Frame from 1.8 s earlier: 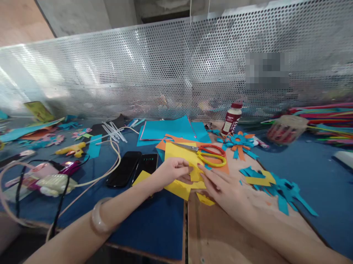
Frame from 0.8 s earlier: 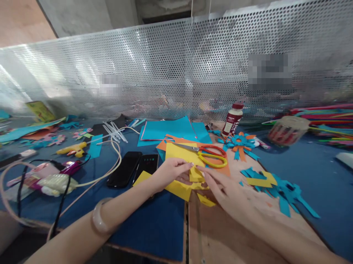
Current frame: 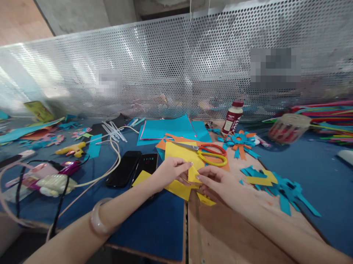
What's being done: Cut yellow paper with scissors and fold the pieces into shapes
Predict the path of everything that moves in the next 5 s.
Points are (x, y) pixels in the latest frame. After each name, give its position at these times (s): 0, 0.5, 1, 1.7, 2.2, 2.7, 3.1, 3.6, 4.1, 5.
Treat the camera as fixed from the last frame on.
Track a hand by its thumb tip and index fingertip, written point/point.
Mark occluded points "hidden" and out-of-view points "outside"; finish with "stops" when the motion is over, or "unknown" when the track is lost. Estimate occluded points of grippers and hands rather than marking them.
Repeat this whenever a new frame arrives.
left hand: (195, 164)/(192, 174) (196, 165)/(193, 174) (197, 167)/(194, 174) (198, 177)/(197, 172) (198, 178)/(195, 161) (199, 178)/(191, 157) (199, 179)/(193, 158) (199, 179)/(193, 158) (200, 178)/(193, 158) (197, 177)/(190, 155)

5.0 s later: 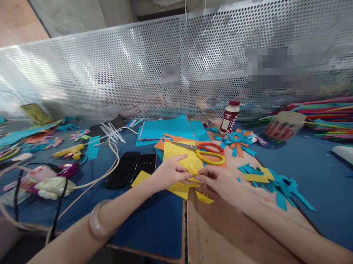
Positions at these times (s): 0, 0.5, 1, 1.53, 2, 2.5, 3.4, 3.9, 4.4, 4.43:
folded yellow paper cutout: (193, 174) (193, 176) (199, 181) (200, 185) (199, 183) (198, 183) (194, 180) (191, 176) stops
left hand: (195, 176)/(188, 155) (190, 169)/(179, 147) (198, 185)/(183, 150) (202, 190)/(185, 155) (199, 185)/(187, 156) (198, 184)/(194, 179) (197, 174)/(193, 177) (194, 167)/(190, 171) (191, 163)/(188, 169) (191, 163)/(188, 168)

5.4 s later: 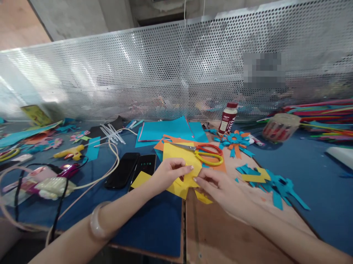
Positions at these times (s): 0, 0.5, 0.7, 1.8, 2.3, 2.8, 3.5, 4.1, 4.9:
left hand: (194, 168)/(186, 176) (175, 155)/(170, 162) (180, 161)/(171, 168) (193, 165)/(187, 172) (190, 165)/(194, 163) (192, 168)/(194, 167) (191, 170)/(194, 167) (191, 172)/(194, 166) (195, 176)/(192, 175)
right hand: (196, 178)/(202, 189) (200, 177)/(202, 185) (195, 183)/(197, 177) (203, 167)/(203, 175) (203, 166)/(199, 164) (205, 167)/(197, 164) (199, 169)/(197, 167) (198, 171)/(195, 170) (201, 175)/(197, 178)

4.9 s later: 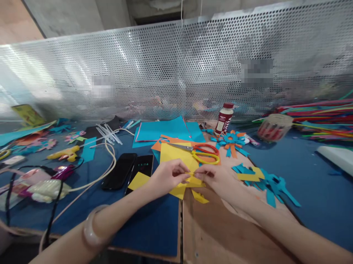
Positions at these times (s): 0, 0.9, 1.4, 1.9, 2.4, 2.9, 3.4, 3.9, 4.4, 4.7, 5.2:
folded yellow paper cutout: (193, 178) (192, 164) (190, 169) stops
left hand: (192, 176)/(189, 175) (192, 160)/(191, 164) (191, 169)/(191, 167) (188, 169)/(188, 166) (188, 169)/(188, 165) (188, 168)/(187, 165) (183, 163)/(189, 163) (188, 169)/(188, 162) stops
right hand: (198, 175)/(194, 178) (193, 163)/(188, 158) (189, 169)/(187, 164) (189, 167)/(189, 160) (192, 163)/(191, 158) (194, 164)/(191, 160) (196, 164)/(192, 159) (194, 164)/(191, 160) stops

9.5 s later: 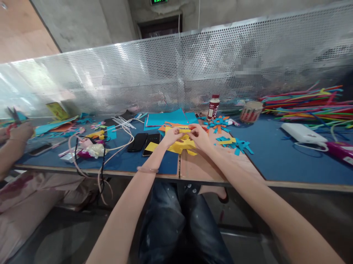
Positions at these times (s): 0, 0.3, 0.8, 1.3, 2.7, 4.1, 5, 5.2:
folded yellow paper cutout: (185, 133) (183, 131) (184, 131) (184, 131) (190, 128) (193, 138) stops
left hand: (187, 134)/(183, 133) (185, 131)/(182, 130) (186, 132)/(184, 130) (187, 132)/(186, 132) (193, 131)/(193, 129) (194, 141)/(196, 142) stops
right hand: (188, 132)/(188, 128) (186, 134)/(186, 131) (187, 133)/(187, 129) (187, 133)/(187, 130) (197, 130)/(194, 128) (200, 138)/(198, 138) (198, 140)/(196, 139) (199, 140)/(196, 139)

